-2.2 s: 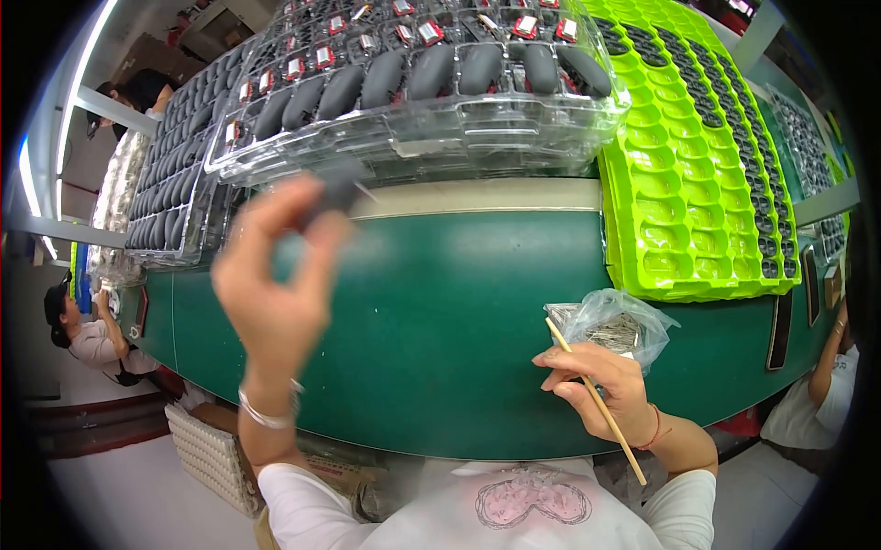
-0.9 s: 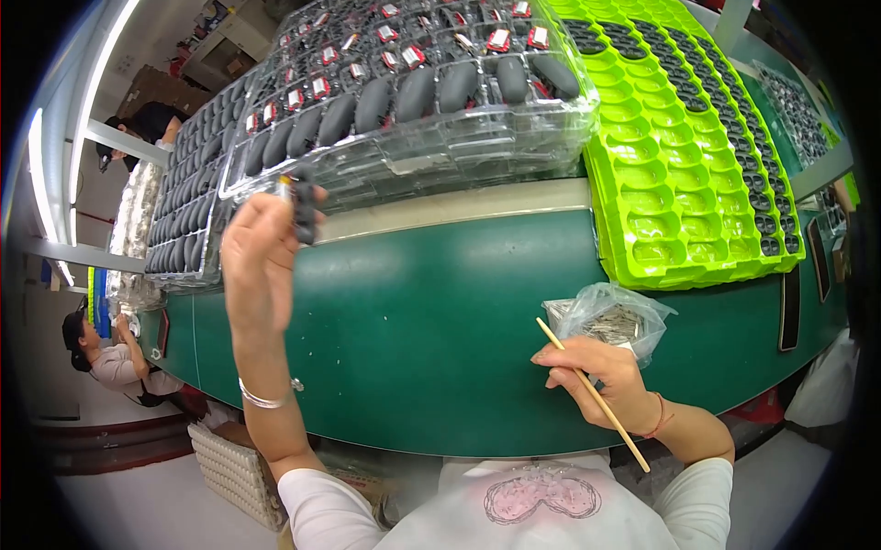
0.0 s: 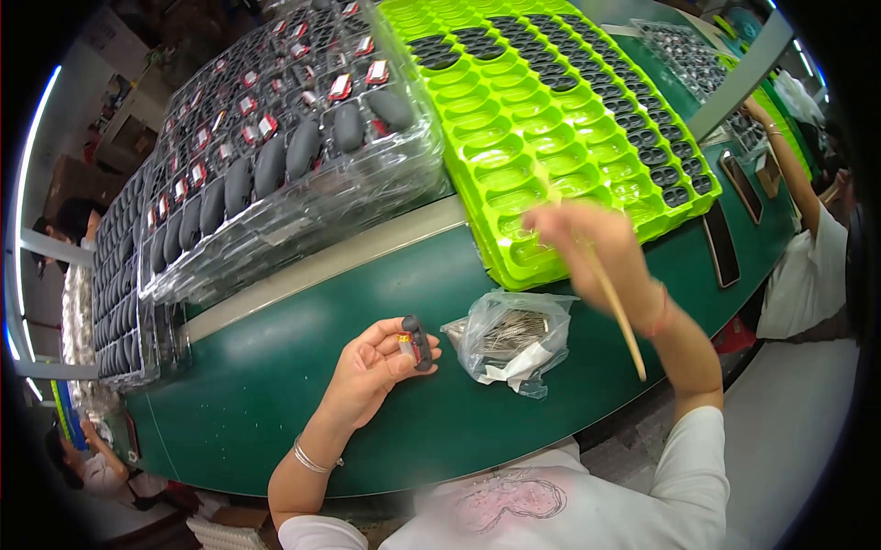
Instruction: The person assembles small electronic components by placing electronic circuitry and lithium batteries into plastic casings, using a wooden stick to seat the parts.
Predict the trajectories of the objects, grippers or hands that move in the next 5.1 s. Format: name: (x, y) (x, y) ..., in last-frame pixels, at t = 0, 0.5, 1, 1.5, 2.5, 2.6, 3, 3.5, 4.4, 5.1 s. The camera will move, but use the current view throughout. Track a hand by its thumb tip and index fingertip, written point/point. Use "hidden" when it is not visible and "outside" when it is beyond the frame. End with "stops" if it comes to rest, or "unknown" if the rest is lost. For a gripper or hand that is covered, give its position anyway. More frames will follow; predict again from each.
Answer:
wooden stick: (596, 272) (589, 94) (525, 324) (498, 365) (507, 367) (505, 369) (502, 376) (500, 378) (496, 374) (495, 390)
earbud case insert with circuit and battery: (414, 344) (401, 338) (367, 366) (417, 371) (418, 382) (422, 383) (429, 389) (433, 390) (435, 392) (445, 412)
dark gray oval case lid: hidden (570, 78) (445, 318) (453, 365) (458, 373) (457, 375) (456, 377) (458, 378) (454, 379) (439, 393)
left hand: (411, 359)/(416, 324) (389, 344)/(406, 315) (354, 384)/(379, 337) (412, 388)/(426, 345) (413, 402)/(429, 355) (418, 409)/(431, 358) (422, 428)/(431, 377) (424, 421)/(432, 384) (435, 427)/(428, 387) (457, 440)/(458, 391)
right hand: (547, 229)/(538, 224) (572, 90)/(574, 76) (482, 333)/(478, 314) (461, 375)/(438, 346) (460, 387)/(436, 343) (460, 389)/(435, 345) (460, 400)/(435, 351) (463, 401)/(435, 356) (457, 410)/(432, 360) (455, 419)/(460, 389)

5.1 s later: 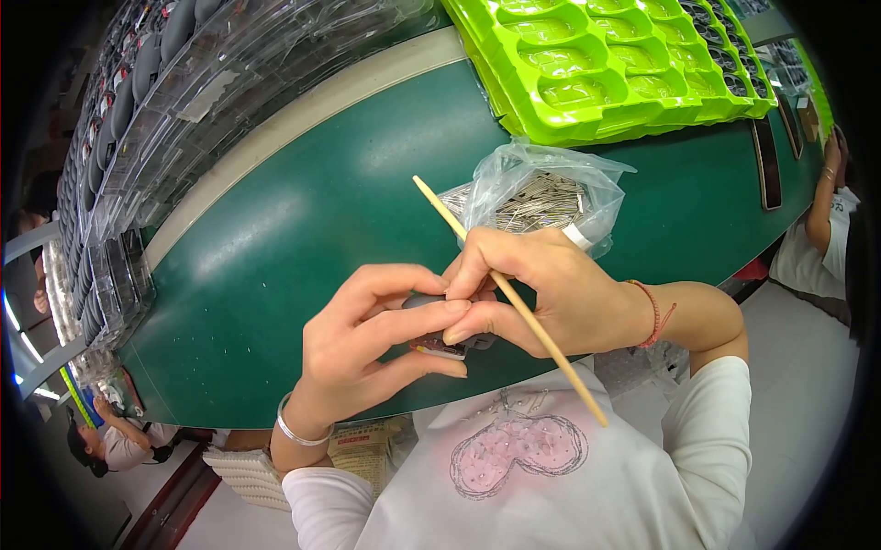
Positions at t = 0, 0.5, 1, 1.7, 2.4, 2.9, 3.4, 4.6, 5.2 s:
wooden stick: (513, 297) (508, 291) (515, 286) (580, 234) (572, 225) (561, 246) (607, 200) (537, 251) (540, 254)
earbud case insert with circuit and battery: (438, 340) (437, 331) (436, 322) (406, 303) (410, 302) (438, 330) (436, 322) (439, 339) (441, 342)
dark gray oval case lid: (429, 302) (444, 318) (433, 298) (398, 276) (405, 273) (428, 302) (428, 293) (429, 308) (432, 310)
thin metal hinge pin: hidden hidden hidden hidden hidden (463, 301) hidden (453, 317) (456, 317)
left hand: (457, 367)/(458, 300) (445, 314)/(443, 282) (464, 327)/(438, 264) (427, 312)/(398, 257) (438, 316)/(404, 253) (473, 347)/(434, 270) (467, 338)/(428, 266) (474, 352)/(434, 274) (471, 348)/(432, 275)
right hand: (454, 341)/(461, 296) (457, 341)/(470, 287) (452, 312)/(465, 277) (516, 258)/(538, 239) (526, 235)/(529, 223) (488, 299)/(480, 285) (550, 213)/(554, 206) (472, 311)/(471, 295) (491, 323)/(487, 298)

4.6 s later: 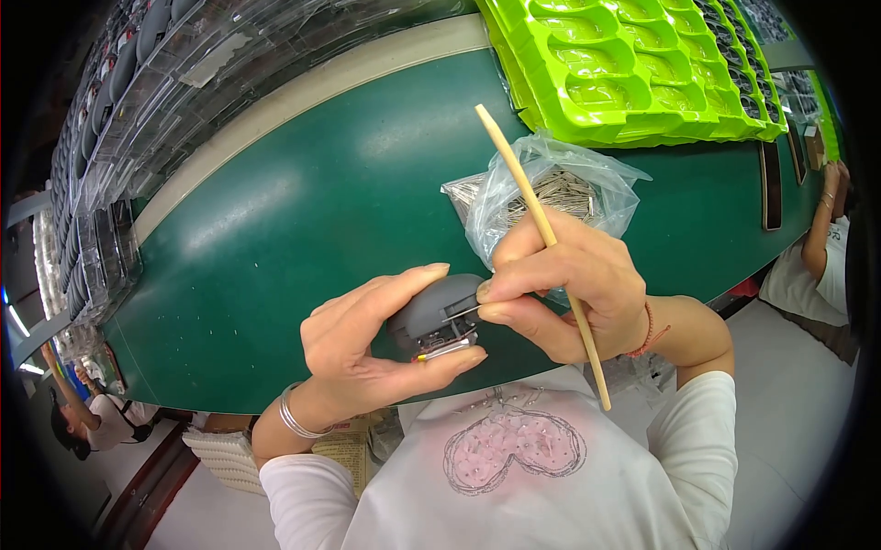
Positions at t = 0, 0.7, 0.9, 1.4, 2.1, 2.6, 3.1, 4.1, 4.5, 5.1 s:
wooden stick: (555, 250) (555, 254) (549, 259) (545, 258) (552, 244) (564, 253) (553, 256) (572, 201) (568, 203) (574, 228)
dark gray oval case lid: (435, 301) (434, 304) (437, 303) (442, 304) (444, 295) (449, 286) (451, 284) (458, 301) (463, 298) (474, 292)
thin metal hinge pin: (463, 312) (465, 312) (468, 314) (473, 315) (468, 299) (470, 287) (462, 286) (460, 300) (462, 300) hidden
left hand: (477, 349)/(444, 266) (474, 345)/(442, 267) (477, 340)/(445, 264) (479, 339)/(451, 266) (474, 334)/(447, 262) (475, 322)/(441, 255) (461, 313)/(420, 251) (456, 343)/(416, 272) (460, 342)/(421, 271) (473, 333)/(434, 267)
right hand: (482, 308)/(485, 291) (499, 321)/(500, 295) (523, 332)/(510, 301) (522, 335)/(511, 304) (482, 303)/(487, 281) (482, 294)/(489, 270) (485, 306)/(479, 262) (602, 171)/(544, 212) (591, 170)/(546, 211) (552, 242)/(524, 254)

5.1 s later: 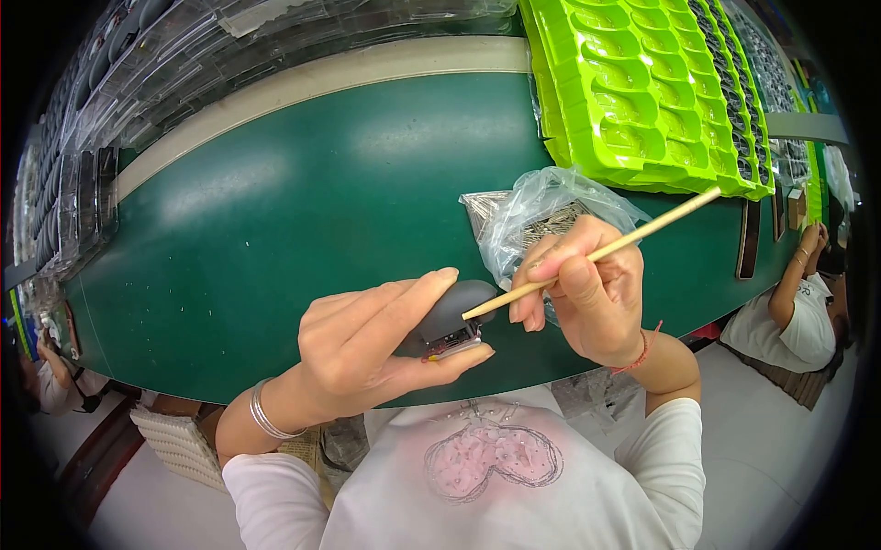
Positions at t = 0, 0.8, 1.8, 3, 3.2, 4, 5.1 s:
wooden stick: (593, 256) (538, 304) (564, 294) (560, 291) (557, 292) (563, 301) (738, 383)
dark gray oval case lid: (452, 304) (453, 299) (458, 273) (71, 102) stops
earbud case insert with circuit and battery: hidden hidden hidden (102, 48) (106, 50) (258, 126) (420, 257)
left hand: (473, 342)/(452, 273) (460, 323)/(448, 262) (445, 312)/(417, 235) unknown
right hand: (575, 265)/(542, 273) (475, 330)/(466, 270) (490, 313)/(502, 271) (512, 279)/(495, 258) (512, 277)/(495, 257) (508, 288)/(505, 261) (739, 353)/(758, 345)

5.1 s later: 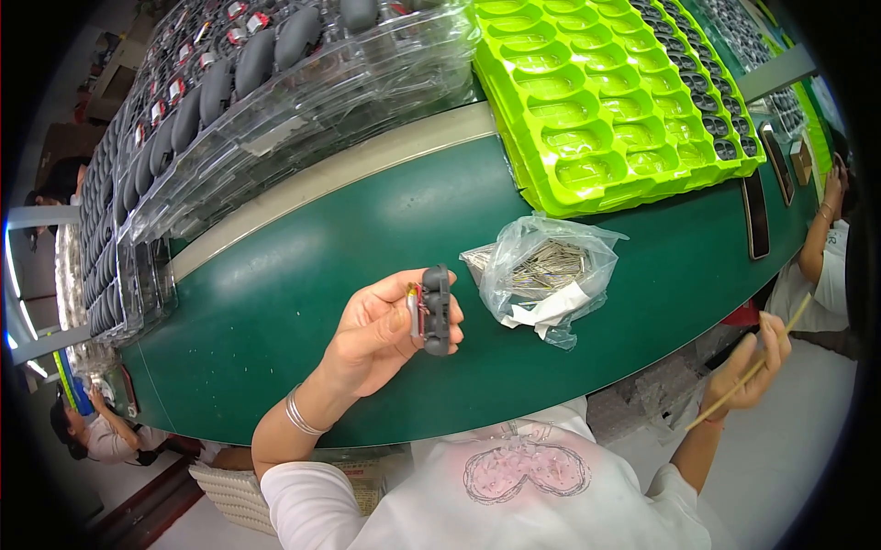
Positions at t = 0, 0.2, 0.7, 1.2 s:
wooden stick: (756, 368) (726, 329) (692, 258) (763, 185)
earbud case insert with circuit and battery: (431, 311) (445, 327) (399, 260) (421, 287)
left hand: (401, 315)/(448, 275) (415, 348)/(456, 292) (388, 289)/(407, 244) (410, 307)/(424, 266)
right hand: (753, 338)/(769, 325) (710, 300)/(720, 286) (663, 246)/(658, 220) (748, 164)/(749, 151)

